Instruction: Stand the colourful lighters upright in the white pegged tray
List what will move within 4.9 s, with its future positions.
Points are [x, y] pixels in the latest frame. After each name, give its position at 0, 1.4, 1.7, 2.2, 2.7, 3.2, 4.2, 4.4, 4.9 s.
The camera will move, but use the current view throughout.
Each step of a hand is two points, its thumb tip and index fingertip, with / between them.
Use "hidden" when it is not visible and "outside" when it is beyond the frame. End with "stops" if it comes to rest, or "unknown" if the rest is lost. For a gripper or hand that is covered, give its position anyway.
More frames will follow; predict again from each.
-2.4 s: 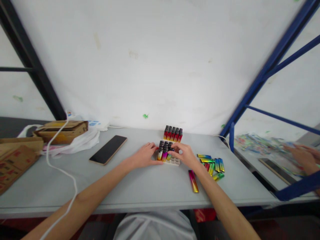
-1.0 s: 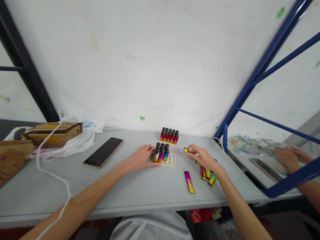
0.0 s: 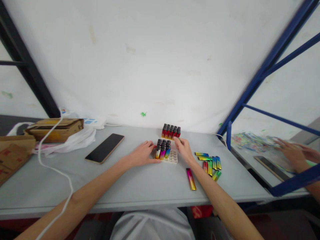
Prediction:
magenta and gold lighter: [191, 179] [191, 179] [191, 179] [188, 162] [178, 137] [178, 144] [171, 146] stops
green and gold lighter: [177, 143] [167, 155] stops
right hand: [173, 138]/[178, 147] [167, 153]/[167, 148] [182, 151]/[182, 151] [182, 157]/[181, 157] [175, 132]/[175, 139] [171, 141]/[175, 148] [169, 147]/[170, 147] [168, 151]/[170, 152] [203, 153]/[202, 153]

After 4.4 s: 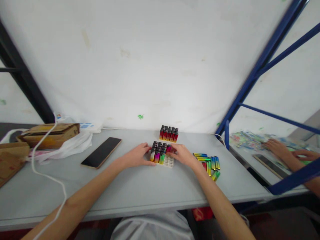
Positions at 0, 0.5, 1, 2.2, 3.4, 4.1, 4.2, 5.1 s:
blue and gold lighter: [200, 155] [199, 154] [191, 139] [176, 142] [168, 151] stops
green and yellow lighter: [203, 159] [203, 159] [203, 159] [203, 159] [203, 159] [196, 156] [193, 156] [178, 153]
red and gold lighter: [204, 167] [204, 167] [204, 167] [204, 167] hidden [198, 166] [195, 165] [182, 162]
blue and gold lighter: [218, 163] [218, 163] [218, 163] [218, 163] [218, 163] hidden hidden [195, 151]
green and gold lighter: [215, 176] [215, 176] [215, 176] [215, 176] [215, 176] [205, 176] [203, 175] [191, 169]
right hand: [166, 153]/[168, 154] [201, 154]/[201, 153] [190, 136]/[191, 139] [173, 140]/[172, 144] [173, 145]/[172, 143] [194, 163]/[193, 154] unknown

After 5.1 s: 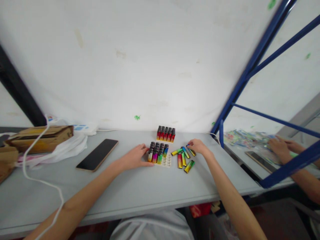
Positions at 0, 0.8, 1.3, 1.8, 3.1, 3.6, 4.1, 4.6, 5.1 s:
green and yellow lighter: [177, 152] [177, 152] [177, 152] [177, 152] hidden [176, 152] [175, 150] [175, 145] [178, 143]
blue and gold lighter: [191, 151] [185, 137] [179, 145] [177, 142] [165, 154] stops
right hand: [188, 147]/[187, 147] [183, 135]/[183, 135] [172, 141]/[178, 150] [173, 141]/[171, 145] [166, 151]/[168, 147] [174, 151]/[174, 150] [178, 151]/[179, 150] [177, 140]/[175, 138] [176, 139]/[177, 146]

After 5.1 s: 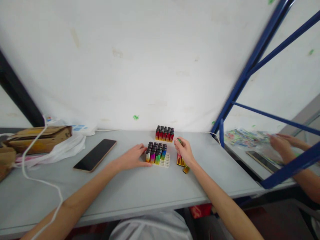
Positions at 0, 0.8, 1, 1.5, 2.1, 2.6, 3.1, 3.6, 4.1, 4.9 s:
green and yellow lighter: [177, 143] [172, 151] [167, 154] [163, 157] [163, 157] [163, 156] [163, 156] [163, 156] [163, 156] hidden
blue and gold lighter: hidden hidden hidden [190, 157] [190, 157] [187, 154] [186, 148] [181, 142] [180, 145] [164, 158]
right hand: [174, 139]/[176, 146] [168, 144]/[168, 146] [165, 149]/[166, 148] [162, 156]/[165, 152] [162, 154]/[172, 158] [183, 145]/[184, 146] [184, 149]/[184, 150] [176, 139]/[179, 148] [173, 143]/[177, 150] [162, 158]/[165, 152]

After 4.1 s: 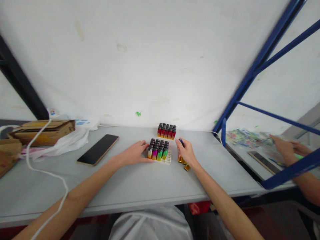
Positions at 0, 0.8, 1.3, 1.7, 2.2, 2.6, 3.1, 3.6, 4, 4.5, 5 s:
green and gold lighter: [184, 161] [184, 161] [184, 161] [184, 158] [184, 142] [184, 140] [181, 144] [177, 141] [172, 146] [172, 147] [170, 148]
blue and gold lighter: [182, 143] [166, 155] stops
right hand: [175, 140]/[179, 148] [164, 155]/[167, 149] [180, 139]/[180, 142] [177, 152]/[181, 151] [179, 143]/[180, 143] [178, 139]/[178, 142] [176, 142]/[181, 150] [174, 140]/[174, 145] [170, 144]/[173, 149] [168, 148]/[173, 152] [179, 143]/[177, 142]

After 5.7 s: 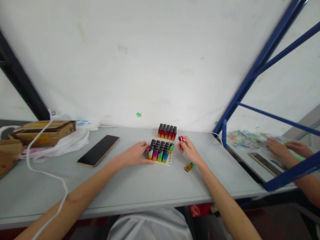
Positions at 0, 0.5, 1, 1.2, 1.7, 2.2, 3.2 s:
red and gold lighter: [182, 139] [182, 144] [180, 142] [177, 146] [171, 151] stops
green and gold lighter: [190, 167] [190, 167] [190, 167] [190, 167] [190, 167] [190, 167] [180, 145]
right hand: [179, 141]/[179, 141] [177, 141]/[182, 150] [177, 139]/[177, 145] [176, 142]/[175, 145] [169, 152]/[171, 150] [170, 152]/[175, 157] [178, 139]/[176, 139]

